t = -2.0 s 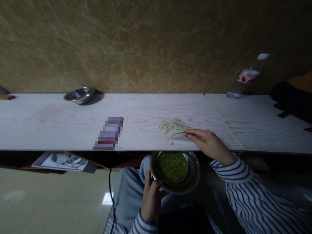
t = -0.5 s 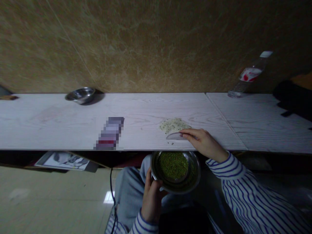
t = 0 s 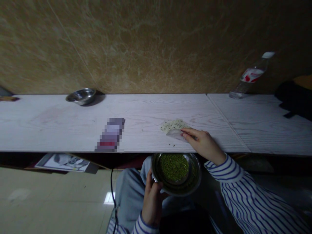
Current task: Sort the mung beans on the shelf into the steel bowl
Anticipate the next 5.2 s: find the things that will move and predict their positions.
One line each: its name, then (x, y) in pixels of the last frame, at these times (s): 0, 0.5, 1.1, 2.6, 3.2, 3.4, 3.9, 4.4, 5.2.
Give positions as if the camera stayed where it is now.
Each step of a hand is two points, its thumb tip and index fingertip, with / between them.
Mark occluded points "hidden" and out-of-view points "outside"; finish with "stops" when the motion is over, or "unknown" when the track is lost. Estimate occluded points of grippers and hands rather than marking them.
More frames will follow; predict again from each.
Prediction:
steel bowl of mung beans: (176, 174) (175, 174) (175, 173) (178, 172) (168, 172) (170, 172) (179, 178) (181, 179) (180, 168)
clear plastic scraper: (176, 134) (176, 133) (178, 138) (189, 140) (169, 150) (173, 154) (194, 152) (208, 145) (192, 111)
left hand: (161, 180)/(153, 163) (160, 180)/(153, 164) (160, 179)/(153, 162) (164, 179)/(156, 162) (154, 181)/(146, 166) (156, 184)/(147, 167) (166, 190)/(156, 173) (166, 189)/(159, 171) (168, 172)/(160, 158)
right hand: (184, 134)/(179, 130) (185, 133)/(179, 130) (187, 137)/(180, 134) (198, 144)/(193, 137) (180, 152)/(172, 148) (185, 155)/(177, 151) (208, 157)/(200, 150) (223, 151)/(217, 143) (199, 115)/(197, 108)

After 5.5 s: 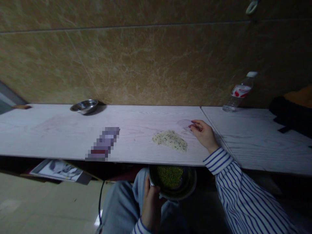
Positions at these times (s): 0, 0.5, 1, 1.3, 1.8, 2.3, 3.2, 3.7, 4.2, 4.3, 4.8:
steel bowl of mung beans: (173, 181) (179, 184) (178, 184) (176, 184) stops
clear plastic scraper: (185, 124) (189, 133) (189, 135) (186, 136) (184, 139) (182, 139) (180, 142) (180, 143) (179, 144) (180, 144) (187, 145)
left hand: (158, 183)/(154, 168) (164, 190)/(157, 173) (163, 191)/(158, 175) (163, 190)/(156, 174) (162, 190)/(155, 174) (162, 190)/(157, 174) (163, 190)/(158, 174) (163, 190)/(157, 174) (163, 190)/(157, 174) (163, 189)/(157, 174) (162, 192)/(155, 174)
right hand: (190, 128)/(190, 123) (193, 136)/(194, 133) (192, 136)/(193, 132) (190, 139)/(190, 135) (187, 140)/(188, 137) (186, 142)/(186, 138) (185, 144)/(184, 139) (185, 146)/(184, 141) (185, 147)/(183, 141) (185, 145)/(183, 141) (193, 147)/(192, 141)

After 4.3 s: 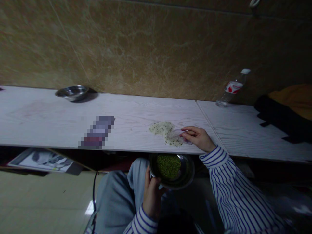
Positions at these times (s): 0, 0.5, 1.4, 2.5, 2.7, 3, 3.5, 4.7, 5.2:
clear plastic scraper: (177, 133) (183, 134) (180, 138) (184, 139) (184, 143) (181, 142) (180, 142) stops
right hand: (182, 135)/(180, 131) (190, 136)/(188, 131) (187, 138)/(184, 135) (191, 141)/(188, 137) (191, 144)/(189, 139) (190, 143)/(187, 139) (188, 144)/(186, 139) stops

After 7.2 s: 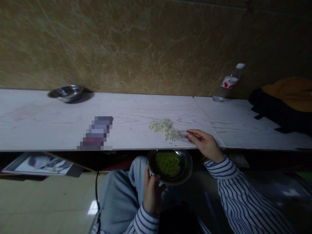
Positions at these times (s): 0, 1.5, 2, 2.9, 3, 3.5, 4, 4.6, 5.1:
clear plastic scraper: (182, 135) (183, 139) (184, 134) (183, 134) (182, 134) (180, 137) (175, 137) (174, 137) (174, 140)
right hand: (188, 136)/(186, 132) (191, 140)/(188, 136) (189, 135)/(187, 132) (189, 134)/(187, 131) (188, 134)/(186, 131) (187, 137)/(185, 134) (182, 137)/(179, 134) (181, 138)/(177, 134) (183, 143)/(179, 138)

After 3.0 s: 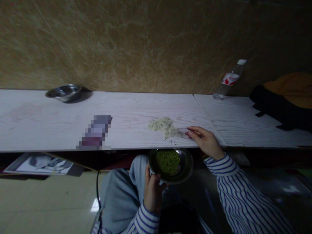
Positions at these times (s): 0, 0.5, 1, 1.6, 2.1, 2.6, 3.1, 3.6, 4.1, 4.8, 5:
clear plastic scraper: (182, 133) (180, 136) (175, 136) (174, 136) (174, 139) (171, 153) (187, 149) (190, 140) (195, 131) (184, 131) (184, 131)
left hand: (158, 173)/(152, 160) (159, 173)/(152, 160) (158, 173)/(152, 160) (158, 173)/(151, 159) (159, 174)/(152, 159) (155, 175)/(148, 161) (156, 180)/(150, 166) (158, 179)/(152, 166) (156, 176)/(151, 165) (158, 177)/(152, 165) (158, 178)/(152, 164)
right hand: (189, 133)/(186, 129) (188, 136)/(185, 133) (183, 136)/(180, 133) (181, 136)/(177, 133) (184, 142)/(179, 137) (182, 157)/(176, 151) (198, 155)/(196, 146) (199, 146)/(198, 139) (202, 133)/(201, 128) (188, 134)/(188, 128) (188, 133)/(189, 127)

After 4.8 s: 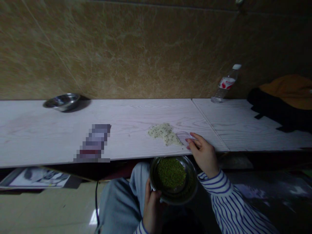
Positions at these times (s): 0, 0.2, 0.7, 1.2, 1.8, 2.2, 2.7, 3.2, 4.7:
clear plastic scraper: (184, 138) (184, 138) (195, 145) (193, 145) (194, 141) (193, 144) (192, 145) (194, 147) (190, 140)
right hand: (188, 140)/(188, 134) (189, 140)/(189, 134) (204, 147)/(202, 143) (202, 144)/(199, 141) (202, 141)/(199, 138) (202, 144)/(199, 140) (200, 144)/(197, 141) (203, 148)/(200, 143) (198, 141)/(195, 137)

